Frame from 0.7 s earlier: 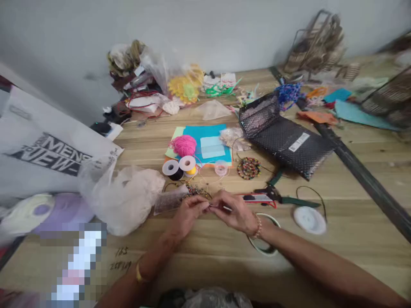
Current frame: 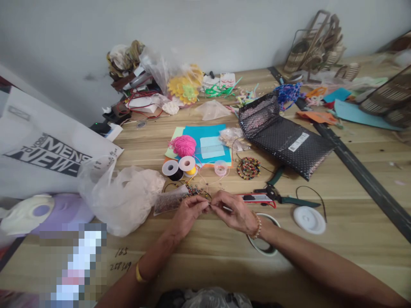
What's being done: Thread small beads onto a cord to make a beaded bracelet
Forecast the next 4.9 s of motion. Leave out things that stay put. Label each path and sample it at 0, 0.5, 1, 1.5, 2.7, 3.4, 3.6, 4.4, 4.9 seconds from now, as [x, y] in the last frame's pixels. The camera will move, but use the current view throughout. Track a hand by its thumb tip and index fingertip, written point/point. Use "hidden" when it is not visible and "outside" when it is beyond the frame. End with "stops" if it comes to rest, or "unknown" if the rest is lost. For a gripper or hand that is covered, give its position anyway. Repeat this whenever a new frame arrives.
left hand: [209, 204]/[208, 206] [209, 204]/[209, 207] [209, 207]/[209, 207] [210, 207]/[211, 209] [208, 210]/[211, 212] [205, 205]/[205, 207] [205, 204]/[207, 205] [192, 196]/[194, 196] [195, 200]/[199, 202]
right hand: [213, 207]/[213, 210] [211, 210]/[211, 207] [210, 210]/[210, 206] [211, 210]/[214, 206] [214, 205]/[211, 204] [212, 208]/[214, 209] [212, 207]/[214, 209] [214, 199]/[215, 202] [216, 197]/[217, 200]

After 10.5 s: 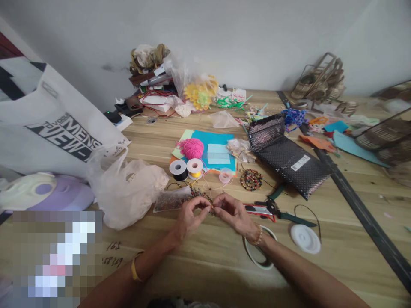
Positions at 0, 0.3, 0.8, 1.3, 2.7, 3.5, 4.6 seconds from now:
left hand: [211, 209]/[211, 210] [210, 210]/[211, 212] [211, 213]/[212, 214] [211, 212]/[211, 213] [194, 197]/[197, 199] [192, 201]/[194, 201] [201, 205]/[203, 206]

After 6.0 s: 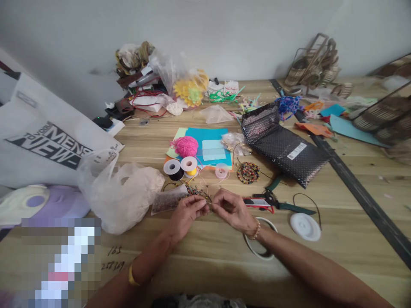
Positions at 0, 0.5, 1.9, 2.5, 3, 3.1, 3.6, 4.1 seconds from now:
left hand: [207, 203]/[206, 205] [209, 204]/[208, 206] [209, 205]/[209, 210] [210, 210]/[212, 212] [208, 208]/[210, 210] [208, 207]/[210, 210] [198, 196]/[202, 196] [200, 199]/[202, 200]
right hand: [213, 205]/[215, 209] [212, 207]/[214, 211] [210, 210]/[211, 209] [213, 208]/[211, 206] [211, 211]/[211, 211] [211, 210]/[212, 211] [215, 198]/[217, 201] [215, 198]/[217, 201]

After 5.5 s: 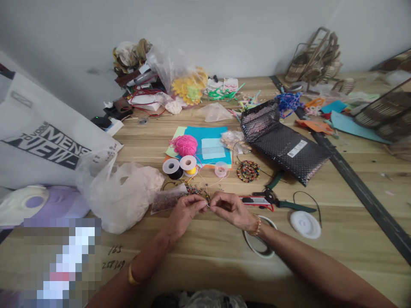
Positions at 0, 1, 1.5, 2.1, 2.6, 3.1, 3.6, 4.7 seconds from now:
left hand: [207, 203]/[206, 206] [208, 206]/[208, 207] [208, 206]/[208, 208] [207, 205]/[208, 210] [209, 211]/[212, 212] [208, 206]/[208, 209] [195, 195]/[197, 195] [198, 198]/[200, 200]
right hand: [211, 209]/[213, 212] [210, 208]/[212, 211] [209, 209]/[212, 209] [210, 208]/[213, 209] [212, 210]/[212, 208] [211, 211]/[213, 211] [213, 204]/[215, 206] [213, 200]/[217, 203]

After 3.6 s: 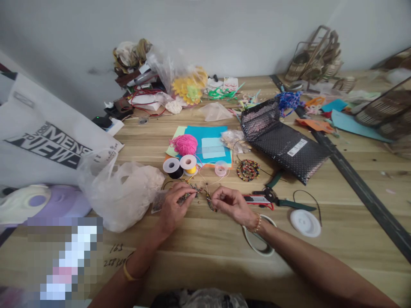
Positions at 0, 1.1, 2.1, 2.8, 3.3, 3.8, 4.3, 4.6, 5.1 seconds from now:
left hand: [195, 194]/[197, 194] [198, 197]/[200, 199] [205, 202]/[204, 200] [207, 203]/[206, 202] [208, 204]/[207, 203] [205, 201]/[204, 200] [206, 202]/[205, 201] stops

